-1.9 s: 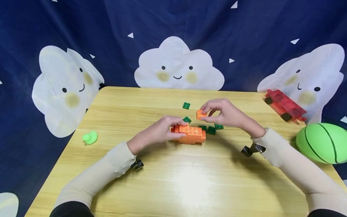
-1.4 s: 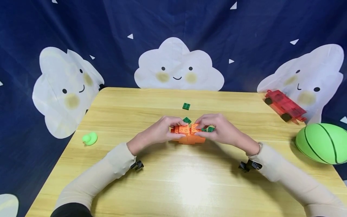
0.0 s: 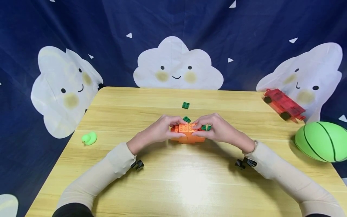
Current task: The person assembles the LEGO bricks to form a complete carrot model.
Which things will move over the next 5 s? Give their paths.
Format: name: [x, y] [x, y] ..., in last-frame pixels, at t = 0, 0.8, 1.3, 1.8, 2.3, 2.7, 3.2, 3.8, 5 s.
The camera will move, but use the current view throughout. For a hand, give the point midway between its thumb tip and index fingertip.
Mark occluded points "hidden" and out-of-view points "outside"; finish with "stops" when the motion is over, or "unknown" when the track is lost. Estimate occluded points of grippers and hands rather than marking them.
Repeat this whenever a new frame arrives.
green LEGO brick: hidden hidden hidden hidden hidden [218, 125] [217, 120] [201, 127] [198, 127]
right hand: [193, 136] [193, 136] [195, 136] [196, 136] [196, 135] [213, 127] [215, 121] [200, 131] [198, 133]

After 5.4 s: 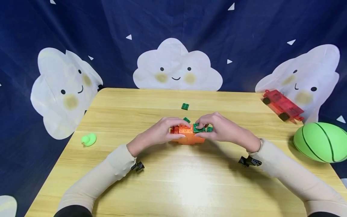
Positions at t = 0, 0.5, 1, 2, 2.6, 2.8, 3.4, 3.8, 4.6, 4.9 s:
green LEGO brick: [187, 120] [187, 120] [187, 120] [184, 122] [177, 116] [178, 124] [179, 127] stops
left hand: [187, 133] [187, 133] [187, 133] [183, 124] [178, 118] [179, 125] [180, 129] [180, 130] [184, 130] [183, 131]
right hand: [197, 135] [197, 137] [197, 136] [197, 136] [190, 133] stops

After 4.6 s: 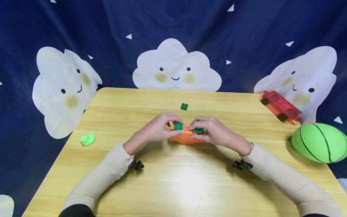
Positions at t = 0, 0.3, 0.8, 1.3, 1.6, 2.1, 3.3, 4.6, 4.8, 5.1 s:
green LEGO brick: hidden hidden [210, 130] [209, 129] [210, 128] [202, 117] [187, 127] stops
right hand: [189, 136] [188, 136] [196, 130] [207, 131] [209, 129] [202, 122] [188, 133] [188, 135] [190, 137] [191, 136]

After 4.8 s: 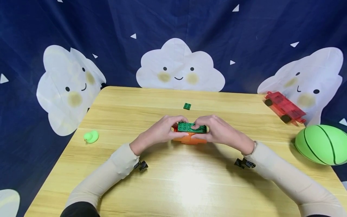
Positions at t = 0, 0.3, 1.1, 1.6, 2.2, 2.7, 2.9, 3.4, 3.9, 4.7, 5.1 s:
right hand: [193, 136] [194, 136] [193, 136] [193, 135] [203, 128] [204, 125] [207, 123] [207, 129] [205, 131] [205, 133] [205, 134]

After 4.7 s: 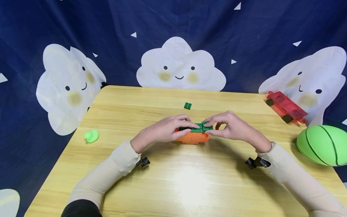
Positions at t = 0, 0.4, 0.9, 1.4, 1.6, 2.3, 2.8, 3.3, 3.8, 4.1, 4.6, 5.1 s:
green LEGO brick: [188, 105] [188, 105] [188, 105] [188, 105] [188, 105] [185, 109] [179, 113] [181, 122] stops
left hand: [193, 131] [194, 131] [193, 131] [183, 104] [184, 104] [187, 112] [184, 114] [184, 126] [182, 128] [182, 129] [183, 128] [184, 127]
right hand: [206, 133] [205, 134] [203, 133] [194, 132] [192, 131] [194, 134] [191, 131] stops

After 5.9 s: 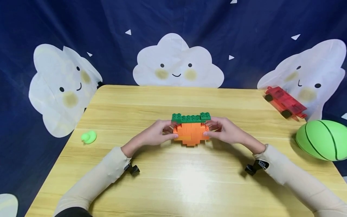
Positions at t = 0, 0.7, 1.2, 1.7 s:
orange LEGO carrot model: [191, 130] [190, 121] [190, 120] [189, 124]
green LEGO brick: [201, 119] [199, 107] [199, 107] [198, 113]
green LEGO brick: [182, 119] [180, 107] [182, 106] [181, 112]
green LEGO brick: [191, 119] [190, 106] [190, 106] [190, 112]
green LEGO brick: [205, 116] [203, 104] [203, 105] [201, 111]
green LEGO brick: [177, 118] [175, 105] [178, 105] [179, 110]
left hand: [178, 132] [177, 122] [179, 119] [180, 123]
right hand: [202, 131] [203, 123] [203, 122] [200, 125]

